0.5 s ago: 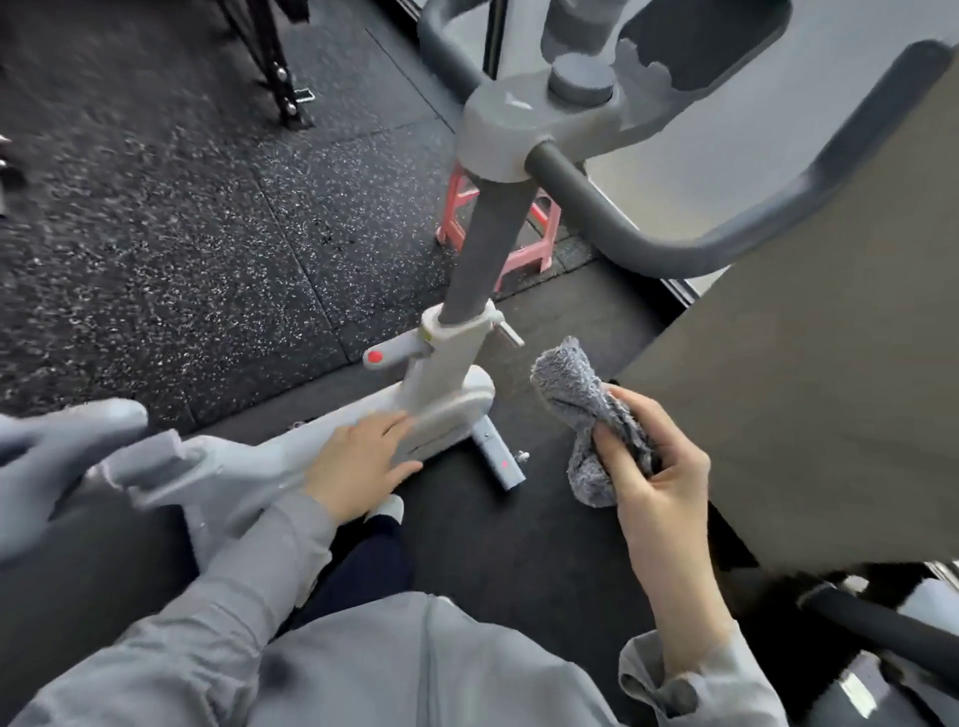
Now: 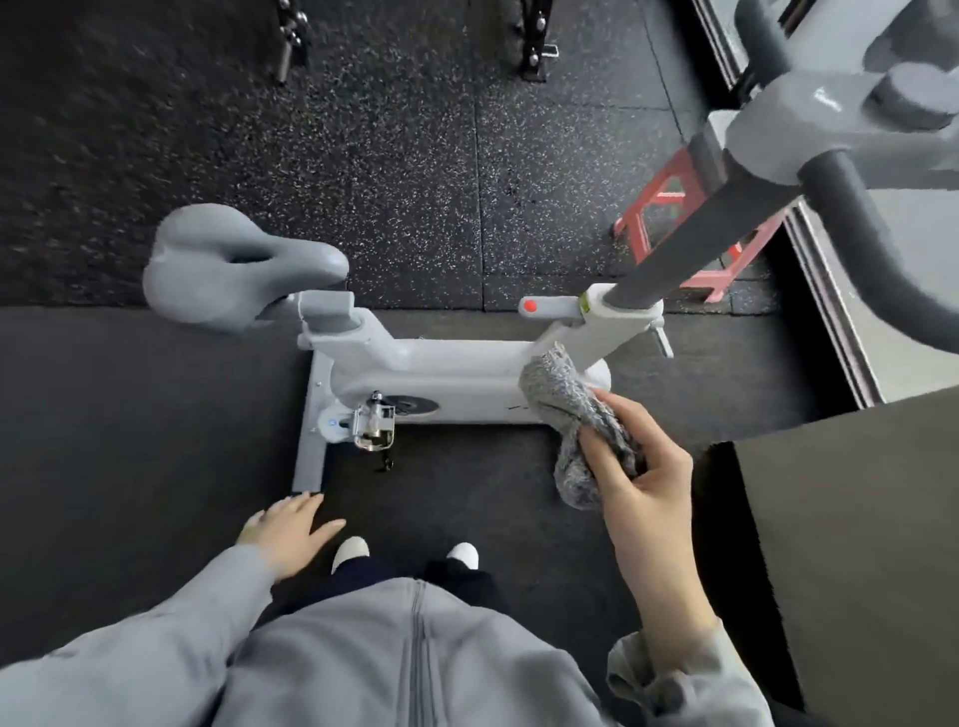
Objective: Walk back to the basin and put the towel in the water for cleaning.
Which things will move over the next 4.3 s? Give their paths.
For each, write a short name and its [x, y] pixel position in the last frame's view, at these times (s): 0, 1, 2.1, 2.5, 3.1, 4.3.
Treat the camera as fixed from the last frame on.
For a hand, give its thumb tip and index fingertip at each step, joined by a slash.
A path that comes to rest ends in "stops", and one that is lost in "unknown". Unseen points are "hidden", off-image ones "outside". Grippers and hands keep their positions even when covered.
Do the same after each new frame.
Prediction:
small gray towel: [575, 423] outside outside outside outside outside
left hand: [340, 516]/[319, 489] outside outside outside [125, 90]/[142, 89] [402, 15]/[414, 25]
right hand: [578, 431]/[575, 393] outside outside outside outside outside

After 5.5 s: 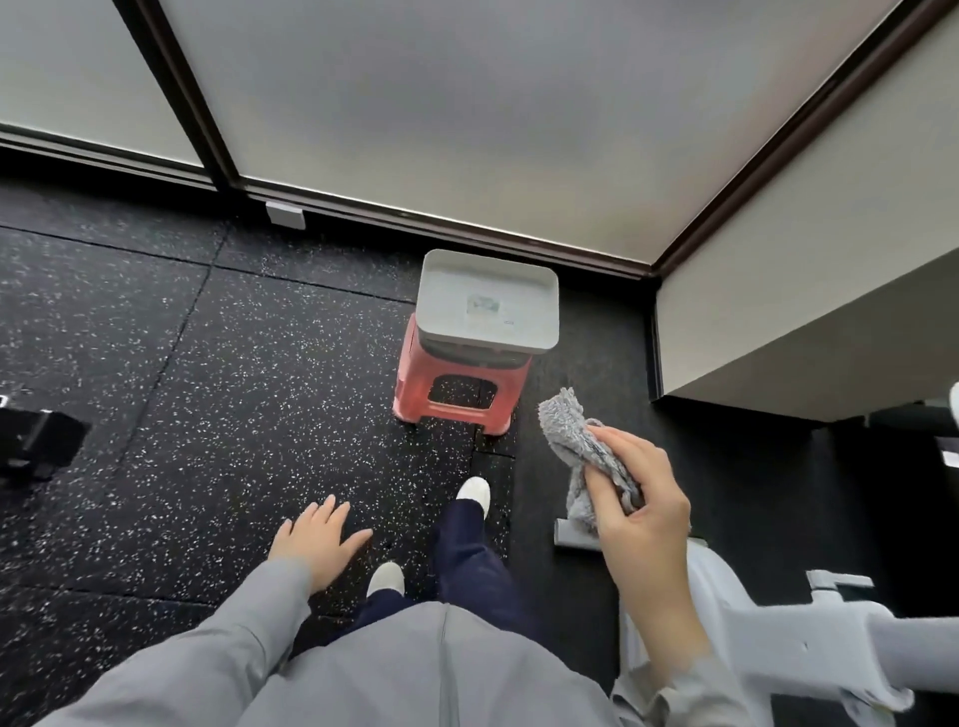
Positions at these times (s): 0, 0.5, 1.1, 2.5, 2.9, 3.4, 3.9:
small gray towel: [581, 453] [636, 273] [567, 141] [542, 178] [524, 228] [496, 286] [488, 305]
left hand: [367, 527]/[344, 496] [440, 377]/[414, 359] [555, 133]/[573, 136] [513, 139]/[529, 161] [497, 209]/[499, 224] [476, 267]/[471, 273] [471, 295]/[464, 286]
right hand: [584, 468]/[585, 431] [634, 287]/[634, 251] [567, 160]/[569, 131] [575, 159]/[553, 172] [543, 215]/[537, 206] [512, 276]/[510, 281] [505, 300]/[515, 287]

